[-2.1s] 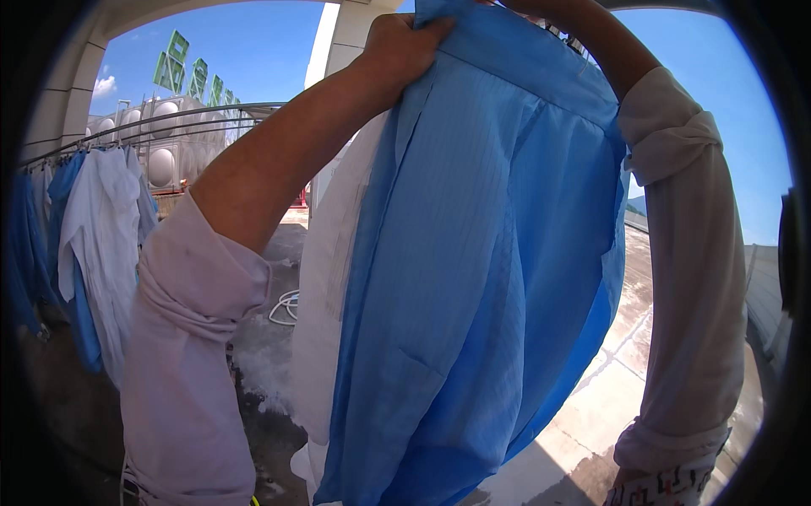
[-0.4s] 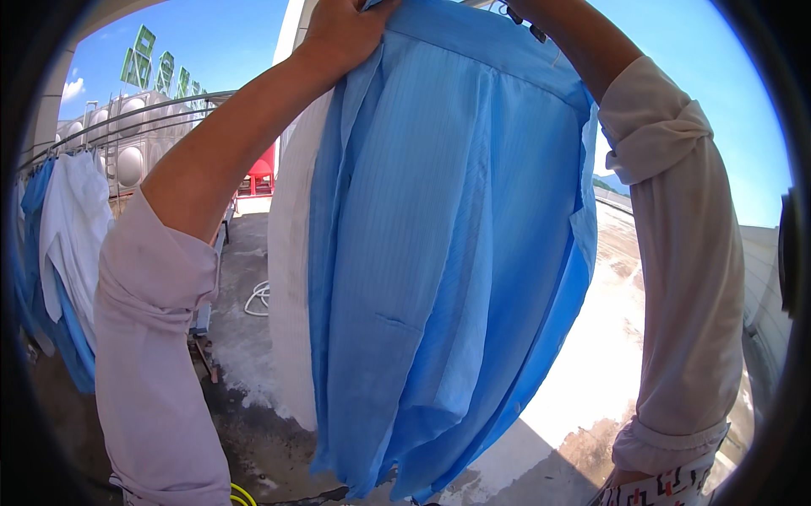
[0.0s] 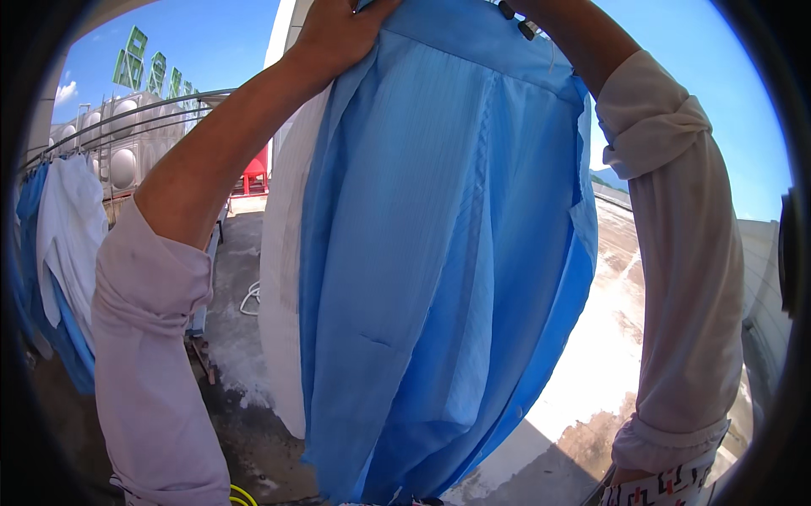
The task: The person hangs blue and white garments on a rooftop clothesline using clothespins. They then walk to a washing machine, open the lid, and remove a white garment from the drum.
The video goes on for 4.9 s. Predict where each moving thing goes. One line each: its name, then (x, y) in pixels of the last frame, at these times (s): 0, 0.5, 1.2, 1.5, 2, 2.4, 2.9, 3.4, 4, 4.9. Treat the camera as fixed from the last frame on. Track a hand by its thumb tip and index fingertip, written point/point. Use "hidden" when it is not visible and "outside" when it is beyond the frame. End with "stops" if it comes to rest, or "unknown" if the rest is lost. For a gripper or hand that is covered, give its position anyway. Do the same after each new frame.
blue trousers: (444, 247) (470, 257) (488, 284) (438, 405) stops
bunch of metal clip hangers: (520, 20) (530, 32) (634, 66) (424, 361) outside outside (171, 473) (203, 369) (263, 296) (356, 317)
metal clip hanger: hidden hidden hidden hidden hidden hidden hidden hidden (213, 259) (286, 122)
left hand: outside outside (401, 281)/(381, 220) (332, 414)/(319, 386) outside outside (176, 472)/(177, 465) (199, 372)/(198, 365) (219, 264)/(221, 263) (288, 114)/(288, 113)
right hand: outside outside (581, 106)/(568, 111) (462, 411)/(460, 399) outside outside (200, 470)/(195, 461) (222, 376)/(224, 370) (265, 314)/(269, 312) (350, 331)/(352, 334)

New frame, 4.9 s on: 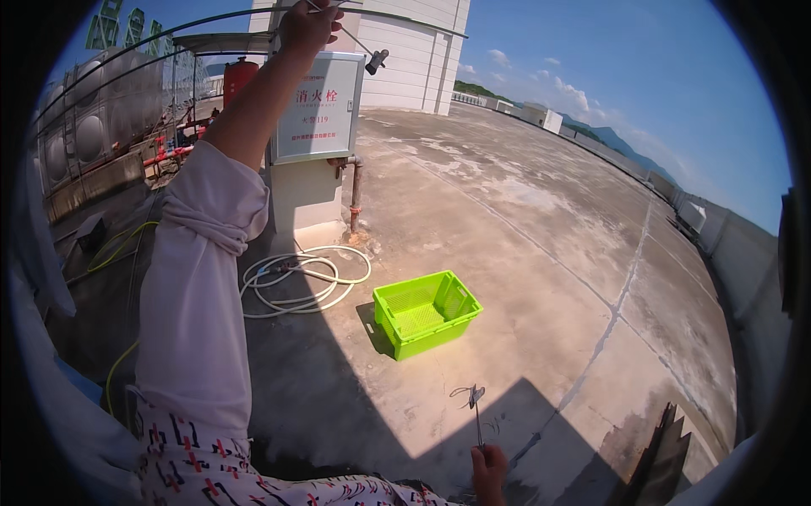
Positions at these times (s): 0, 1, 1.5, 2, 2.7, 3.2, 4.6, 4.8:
bunch of metal clip hangers: (478, 424) (469, 415) (568, 226) (543, 119) outside outside hidden hidden
metal clip hanger: (332, 23) (383, 1) outside outside outside hidden hidden hidden
left hand: (333, 9)/(330, 9) outside (501, 136)/(518, 132) (554, 139)/(571, 110) (490, 158)/(513, 120) (474, 273)/(491, 270) outside outside
right hand: (473, 450)/(475, 451) (446, 437)/(450, 438) (561, 270)/(562, 267) (572, 152)/(578, 139) outside (526, 164)/(547, 107) outside outside

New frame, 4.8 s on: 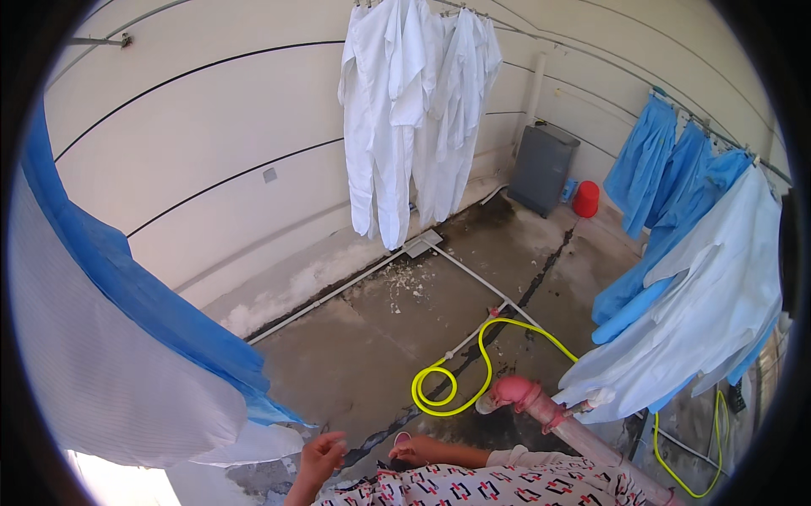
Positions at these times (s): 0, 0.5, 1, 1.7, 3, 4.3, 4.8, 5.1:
left hand: (342, 445)/(342, 437) (348, 364)/(351, 358) (370, 306)/(374, 304) (373, 263)/(377, 264) (461, 222)/(460, 225) (563, 57)/(562, 54) (563, 41)/(564, 43) (567, 52)/(567, 54)
right hand: (399, 460)/(390, 455) (407, 385)/(400, 380) (401, 352)/(397, 349) (413, 340)/(413, 344) (482, 244)/(479, 249) (550, 196)/(549, 199) stops

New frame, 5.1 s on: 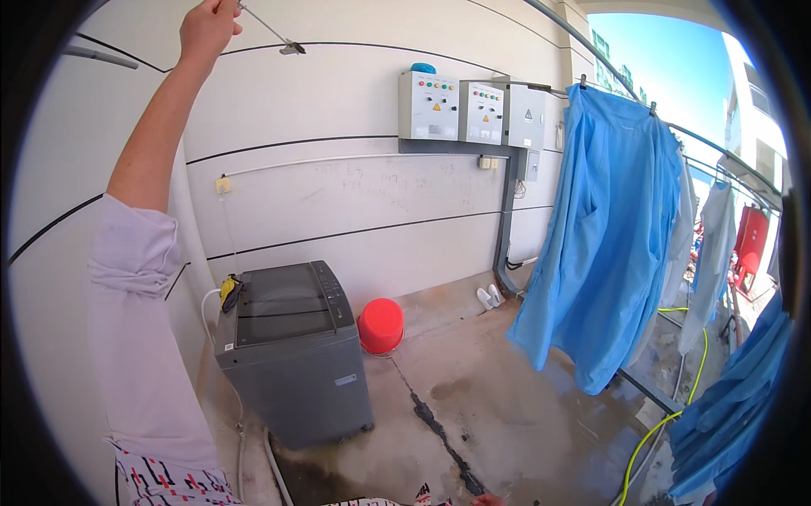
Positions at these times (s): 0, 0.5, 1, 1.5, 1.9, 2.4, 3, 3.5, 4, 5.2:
metal clip hanger: (243, 9) (552, 425) (653, 441) (683, 476) outside outside (681, 480) (680, 478) outside hidden
metal clip hanger: hidden hidden hidden hidden hidden (779, 196) (773, 181) hidden hidden hidden
left hand: outside/(232, 11) (549, 425)/(545, 431) (644, 434)/(648, 435) (736, 296)/(740, 291) (769, 233)/(768, 225) unknown
right hand: (466, 498)/(465, 498) (538, 476)/(543, 462) (635, 468)/(638, 463) (661, 491)/(665, 491) outside outside (659, 495)/(658, 493) (657, 489)/(656, 488) outside unknown

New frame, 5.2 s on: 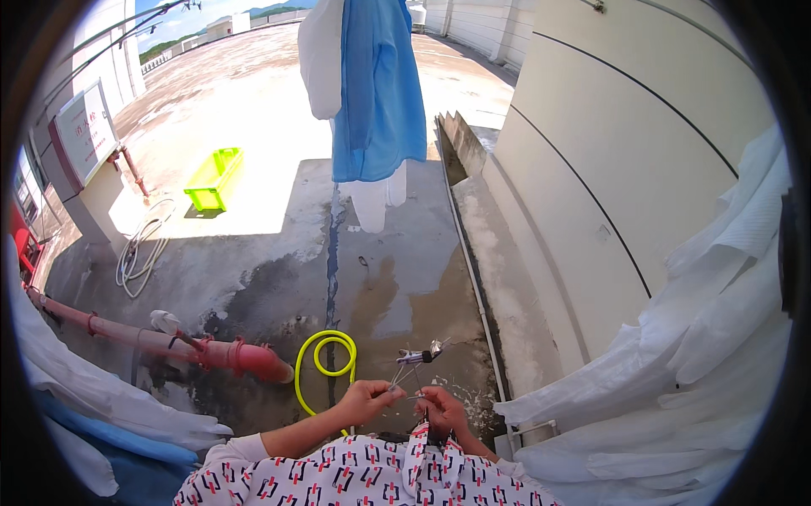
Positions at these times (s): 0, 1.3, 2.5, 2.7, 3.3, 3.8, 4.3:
metal clip hanger: (424, 377) (256, 22) (187, 12) (187, 12) hidden hidden hidden
metal clip hanger: (395, 377) (234, 214) (198, 177) (200, 151) (201, 125) (181, 139) (150, 105)
left hand: (397, 395)/(401, 396) (247, 226)/(253, 229) (209, 182)/(208, 185) (209, 149)/(205, 151) (199, 141)/(194, 135) (180, 156)/(175, 152) (170, 177)/(159, 173)
right hand: (420, 402)/(420, 392) (251, 22)/(251, 22) (208, 32)/(203, 33) (216, 116)/(207, 116) (216, 117)/(210, 119) (190, 128)/(185, 130) (163, 98)/(160, 98)

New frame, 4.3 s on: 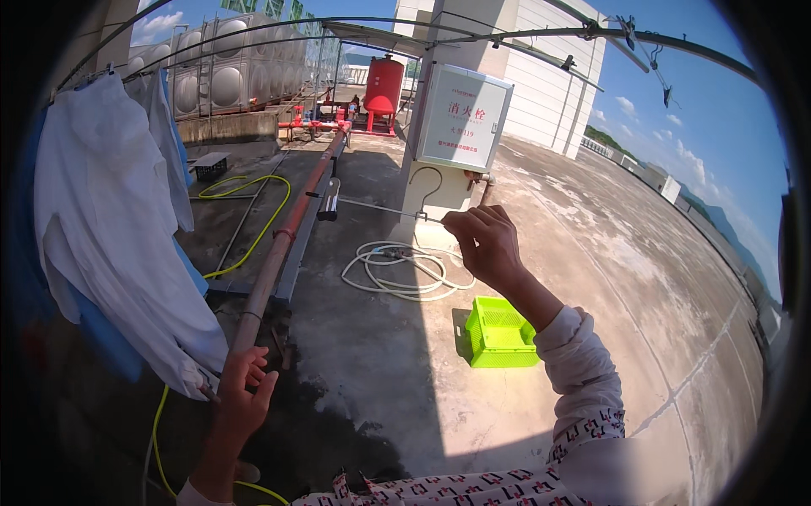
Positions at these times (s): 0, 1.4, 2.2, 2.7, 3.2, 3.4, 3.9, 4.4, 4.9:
left hand: (274, 377)/(265, 354) (336, 356)/(327, 342) outside outside outside outside unknown
right hand: (459, 230)/(451, 225) (529, 156)/(531, 143) (298, 471)/(299, 471) (289, 492)/(305, 492) outside outside outside unknown

